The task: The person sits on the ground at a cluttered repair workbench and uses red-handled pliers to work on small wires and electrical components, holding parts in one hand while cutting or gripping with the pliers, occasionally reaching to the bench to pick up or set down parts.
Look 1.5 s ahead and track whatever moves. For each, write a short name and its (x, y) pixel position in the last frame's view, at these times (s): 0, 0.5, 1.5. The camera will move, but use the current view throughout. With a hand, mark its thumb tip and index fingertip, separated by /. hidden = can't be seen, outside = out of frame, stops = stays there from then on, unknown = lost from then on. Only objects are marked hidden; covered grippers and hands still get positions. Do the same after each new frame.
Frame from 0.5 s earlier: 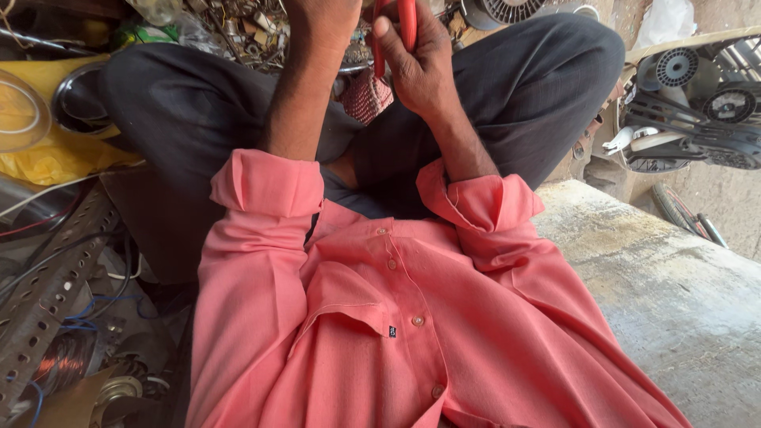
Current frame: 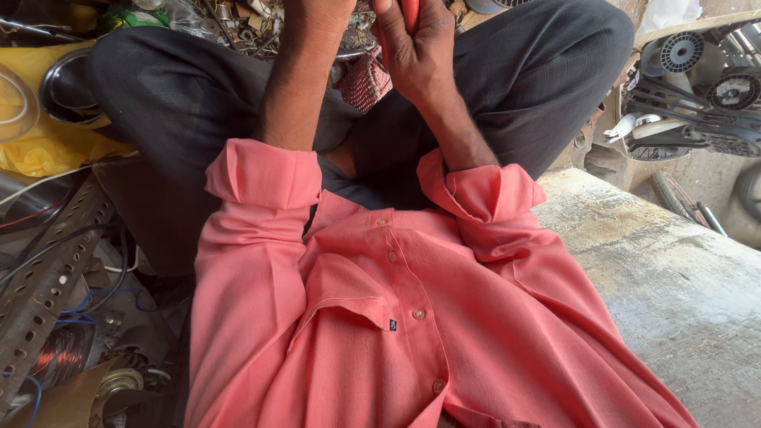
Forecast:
red-handled pliers: (405, 12) outside outside
right hand: (382, 1)/outside (335, 18)/outside outside

